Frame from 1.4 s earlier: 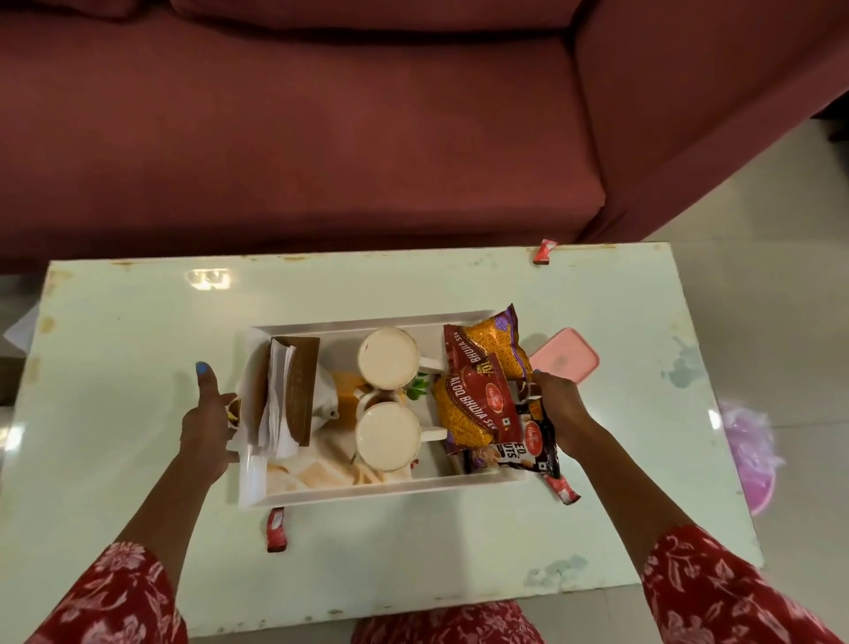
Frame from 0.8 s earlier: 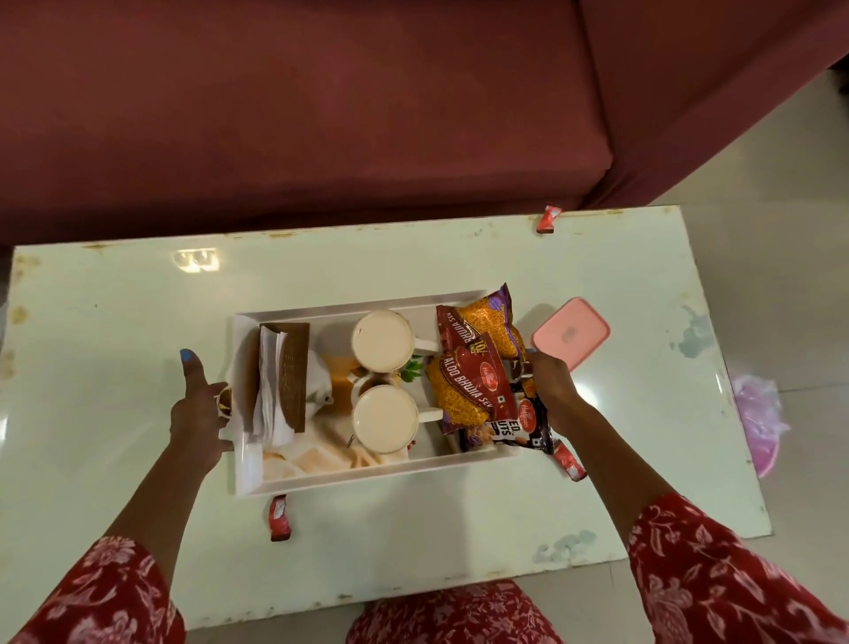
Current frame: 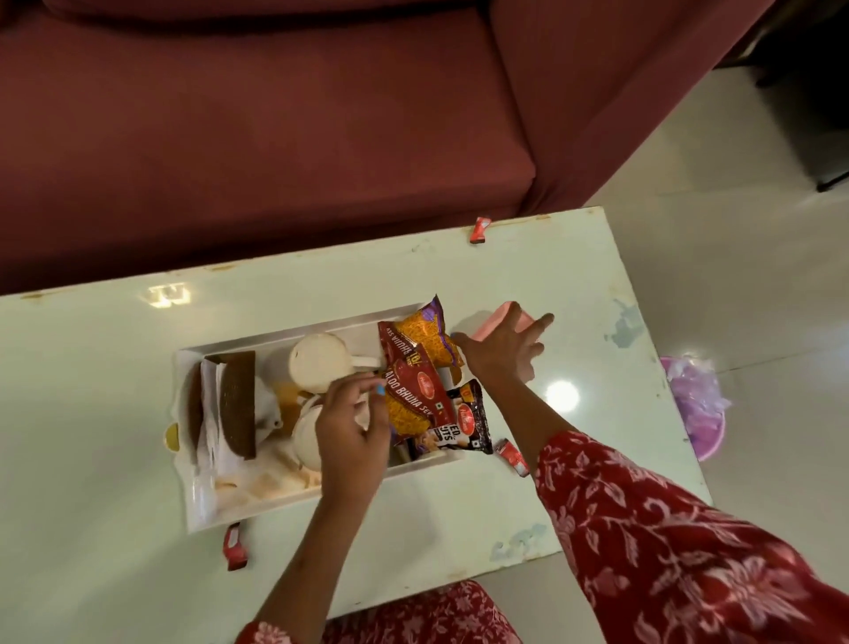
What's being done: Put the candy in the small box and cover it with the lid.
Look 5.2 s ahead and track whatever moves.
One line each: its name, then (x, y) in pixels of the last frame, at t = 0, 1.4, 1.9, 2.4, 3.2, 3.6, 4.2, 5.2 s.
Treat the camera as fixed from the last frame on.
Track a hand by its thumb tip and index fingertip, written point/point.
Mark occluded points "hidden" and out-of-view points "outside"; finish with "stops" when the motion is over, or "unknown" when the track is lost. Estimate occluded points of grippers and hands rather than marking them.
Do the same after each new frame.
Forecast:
small clear plastic box: hidden (444, 431) (473, 455) (533, 453) (510, 373) stops
pink plastic lid: (505, 328) (474, 449) (553, 453) (607, 419) stops
red wrapped candy: (235, 546) (235, 546) (235, 546) (235, 546) (235, 546) (233, 548) (366, 535) (532, 419)
red wrapped candy: (512, 457) (512, 457) (512, 457) (512, 457) (512, 457) (509, 454) (529, 478) hidden
left hand: (377, 391)/(383, 379) (447, 460)/(441, 416) (466, 471)/(463, 436) (558, 469)/(525, 446) (444, 514)/(447, 516) (291, 551)/(250, 546) (377, 553)/(380, 557) (547, 430)/(539, 416)
right hand: (455, 337)/(511, 310) (476, 504)/(477, 460) (594, 480)/(581, 477) (608, 448)/(608, 457) (547, 395)/(544, 402) (502, 496)/(490, 456) (539, 488)/(529, 470) (489, 244)/(485, 237)

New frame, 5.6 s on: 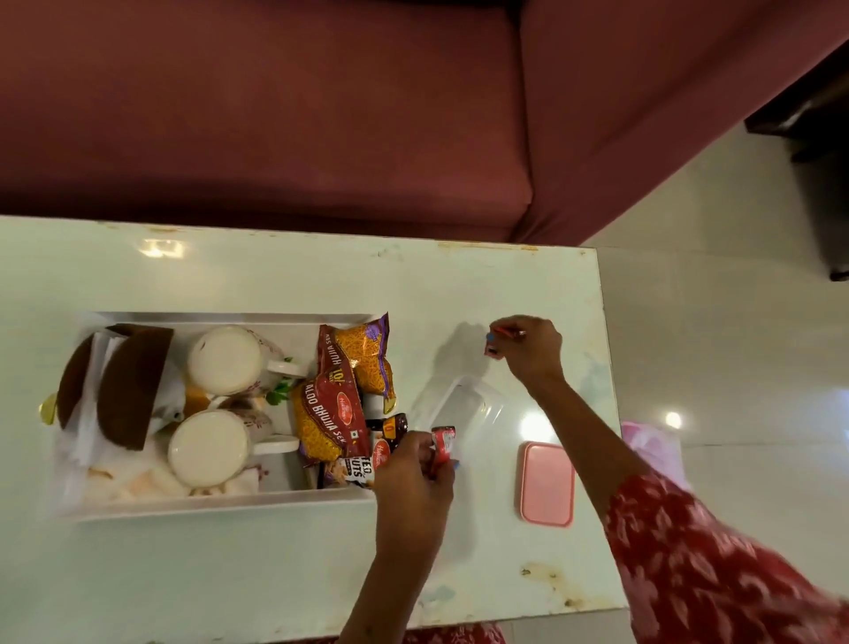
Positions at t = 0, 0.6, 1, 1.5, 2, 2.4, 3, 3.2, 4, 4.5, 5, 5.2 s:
small clear plastic box: (466, 416) (466, 416) (462, 415) (474, 433) (481, 462) (510, 465) (510, 465) (510, 465) (510, 465) (488, 456) (484, 445) (482, 438)
pink plastic lid: (547, 485) (547, 485) (547, 483) (553, 450) (481, 416) (477, 416) (485, 433) (479, 434) (468, 435) (461, 431) stops
red wrapped candy: (442, 446) (454, 429) (475, 440) (475, 440) hidden hidden hidden hidden hidden hidden hidden hidden
red wrapped candy: (495, 344) (468, 412) (472, 411) (472, 411) hidden hidden hidden hidden hidden hidden hidden hidden
left hand: (456, 456)/(445, 439) (463, 431)/(460, 419) (457, 446)/(441, 389) (440, 476)/(436, 432) (431, 434)/(452, 433) (460, 436)/(457, 428) (487, 476)/(482, 477) (475, 479)/(474, 495) (469, 470)/(461, 427) (446, 474)/(440, 387) (450, 470)/(431, 380) (450, 463)/(431, 380)
right hand: (497, 344)/(492, 338) (478, 428)/(454, 402) (520, 540)/(534, 430) (520, 476)/(557, 396) (478, 476)/(511, 414) (474, 486)/(505, 403) (480, 493)/(502, 398) (479, 497)/(497, 388) (459, 495)/(481, 382) (466, 484)/(485, 387) (471, 479)/(482, 388) (471, 475)/(482, 388)

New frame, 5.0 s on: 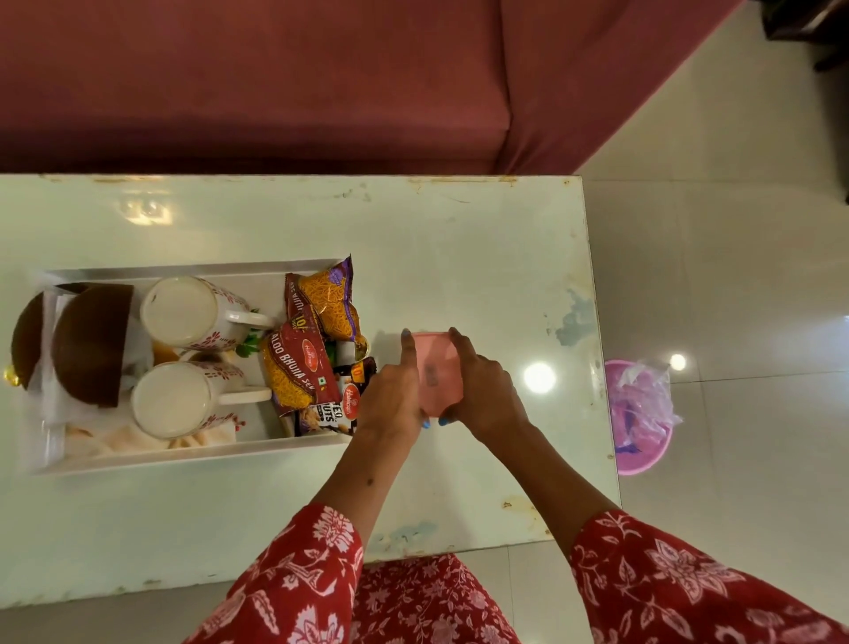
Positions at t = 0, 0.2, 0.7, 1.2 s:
small clear plastic box: (432, 378) (432, 372) (426, 384) (411, 438)
pink plastic lid: (434, 373) (435, 373) (435, 371) (437, 411)
left hand: (425, 412)/(401, 323) (425, 406)/(401, 323) (425, 401)/(398, 326) (421, 458)/(401, 392)
right hand: (445, 420)/(456, 329) (446, 416)/(455, 329) (445, 419)/(457, 328) (463, 422)/(462, 407)

